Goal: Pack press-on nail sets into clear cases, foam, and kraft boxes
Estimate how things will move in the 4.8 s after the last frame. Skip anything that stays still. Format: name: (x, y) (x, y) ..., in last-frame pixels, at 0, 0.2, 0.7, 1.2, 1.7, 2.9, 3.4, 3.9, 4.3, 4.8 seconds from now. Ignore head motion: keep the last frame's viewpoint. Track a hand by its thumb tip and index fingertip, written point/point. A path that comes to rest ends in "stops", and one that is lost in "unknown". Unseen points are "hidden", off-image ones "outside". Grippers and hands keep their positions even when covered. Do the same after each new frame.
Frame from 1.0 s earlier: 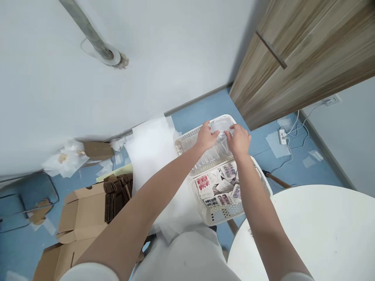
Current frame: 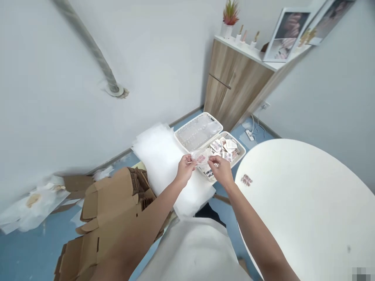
clear plastic hinged case: (200, 160) (205, 190) (255, 233) (315, 252) (327, 258) outside outside outside outside outside
left hand: (196, 161)/(193, 157) (200, 189)/(197, 185) (248, 230)/(245, 222) (311, 253)/(302, 233) (317, 259)/(307, 249) outside/(334, 255) outside/(343, 272) outside/(345, 278) outside/(344, 277) outside/(339, 273)
right hand: (210, 162)/(208, 161) (217, 194)/(214, 189) (271, 240)/(270, 224) (335, 267)/(323, 253) (353, 273)/(340, 262) outside outside outside outside outside

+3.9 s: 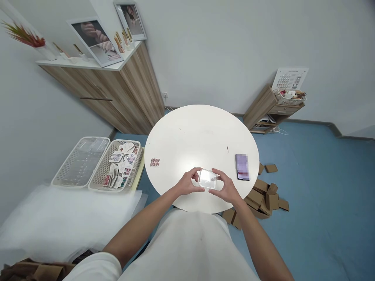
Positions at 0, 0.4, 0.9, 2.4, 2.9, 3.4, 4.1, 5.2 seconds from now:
clear plastic hinged case: (207, 180) (208, 179) (207, 179) (205, 182) (199, 179) (200, 180) (201, 172) (202, 169)
left hand: (204, 191)/(205, 171) (204, 190)/(204, 170) (204, 190)/(203, 170) (198, 192)/(199, 188) (194, 188)/(193, 182) (195, 189)/(195, 182) (197, 185)/(195, 178) (169, 181)/(168, 178)
right hand: (211, 191)/(213, 171) (211, 191)/(212, 170) (210, 191)/(211, 171) (212, 172)/(204, 177) (204, 191)/(206, 182) (203, 188)/(204, 188) (206, 185)/(206, 180) (202, 181)/(201, 180)

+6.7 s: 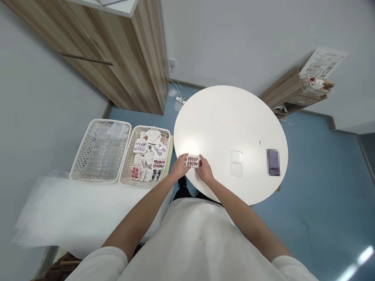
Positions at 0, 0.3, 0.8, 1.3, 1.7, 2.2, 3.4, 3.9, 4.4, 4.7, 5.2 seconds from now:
clear plastic hinged case: (236, 163) (236, 163) (236, 163) (236, 163) (236, 163) (236, 163) (243, 181) (241, 185) (243, 188) (241, 188) (247, 189)
card of reddish press-on nails: (193, 161) (209, 170) (240, 172) (238, 168) (238, 170) (238, 169) (246, 191) (244, 191) (246, 193) (244, 191) (250, 192)
left hand: (189, 166)/(189, 154) (204, 175)/(206, 162) (234, 178)/(234, 166) (231, 174)/(232, 163) (230, 177)/(228, 163) (230, 175)/(227, 165) (237, 184)/(232, 178) (234, 185)/(231, 178) (235, 186)/(232, 178) (234, 186)/(229, 177) (240, 191)/(234, 180)
right hand: (197, 168)/(199, 155) (212, 177)/(214, 163) (241, 179)/(241, 167) (238, 175)/(237, 164) (238, 178)/(238, 165) (237, 178)/(238, 165) (256, 184)/(248, 176) (252, 181)/(245, 174) (258, 184)/(248, 176) (251, 192)/(245, 181) (253, 194)/(249, 183)

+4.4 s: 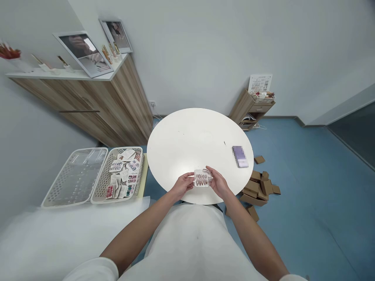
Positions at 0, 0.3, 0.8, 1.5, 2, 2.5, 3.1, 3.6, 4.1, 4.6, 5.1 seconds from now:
clear plastic hinged case: (202, 178) (200, 178) (207, 179) (219, 173) (212, 175) (182, 172) (158, 163) (156, 160) stops
card of reddish press-on nails: (202, 180) (200, 179) (207, 180) (219, 174) (212, 175) (182, 172) (158, 164) (156, 161) stops
left hand: (194, 178)/(195, 174) (194, 178)/(194, 174) (201, 182)/(199, 177) (217, 179)/(212, 176) (208, 183)/(204, 176) (178, 182)/(176, 173) (154, 171)/(153, 164) (153, 167)/(152, 161) (154, 167)/(152, 161) (163, 184)/(160, 179) (141, 220)/(136, 217)
right hand: (213, 171)/(207, 167) (209, 180)/(207, 174) (213, 182)/(213, 176) (225, 176)/(223, 170) (218, 176)/(217, 173) (189, 173)/(189, 170) (164, 167)/(165, 163) (162, 164)/(163, 160) (164, 164)/(166, 159) (176, 171)/(176, 166) (173, 187)/(170, 183)

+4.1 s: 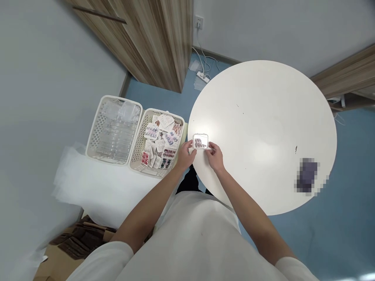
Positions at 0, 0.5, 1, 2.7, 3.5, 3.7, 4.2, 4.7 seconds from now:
white foam sheet: hidden hidden hidden (122, 183) (127, 196) (137, 199) (173, 195) (233, 186)
left hand: (195, 150)/(193, 140) (202, 177)/(199, 167) (178, 213)/(172, 204) (127, 185)/(130, 183) (132, 202)/(120, 203) (140, 203)/(124, 205) (172, 207)/(165, 196) (216, 192)/(215, 183)
right hand: (207, 151)/(209, 143) (223, 172)/(222, 161) (214, 190)/(211, 180) (135, 188)/(130, 182) (131, 194)/(123, 197) (136, 208)/(127, 215) (198, 218)/(189, 213) (264, 208)/(260, 197)

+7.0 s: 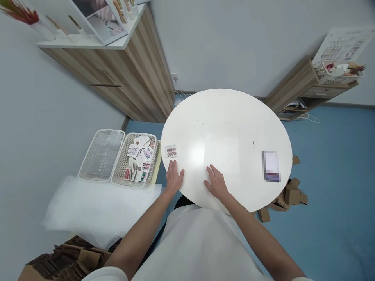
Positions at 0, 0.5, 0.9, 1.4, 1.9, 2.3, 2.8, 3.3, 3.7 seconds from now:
clear plastic hinged case: (171, 151) (171, 151) (179, 159) (210, 174) (221, 185) (220, 187) (221, 186) (220, 188) (219, 191)
card of reddish press-on nails: (171, 152) (170, 152) (179, 160) (210, 175) (221, 186) (220, 189) (221, 187) (220, 188) (219, 192)
white foam sheet: (221, 162) (221, 162) (221, 162) (221, 162) (221, 162) (221, 162) (221, 162) (225, 169) (225, 169)
left hand: (183, 170)/(175, 160) (160, 154)/(161, 151) (172, 160)/(173, 158) (203, 174)/(204, 171) (216, 187)/(214, 183) (217, 191)/(213, 184) (217, 201)/(221, 187) (216, 201)/(220, 188) (213, 197)/(221, 191)
right hand: (206, 181)/(206, 167) (170, 159)/(179, 150) (178, 168)/(185, 158) (217, 185)/(217, 175) (231, 195)/(228, 185) (231, 196)/(229, 188) (228, 197)/(231, 190) (224, 193)/(227, 187) (229, 196)/(241, 186)

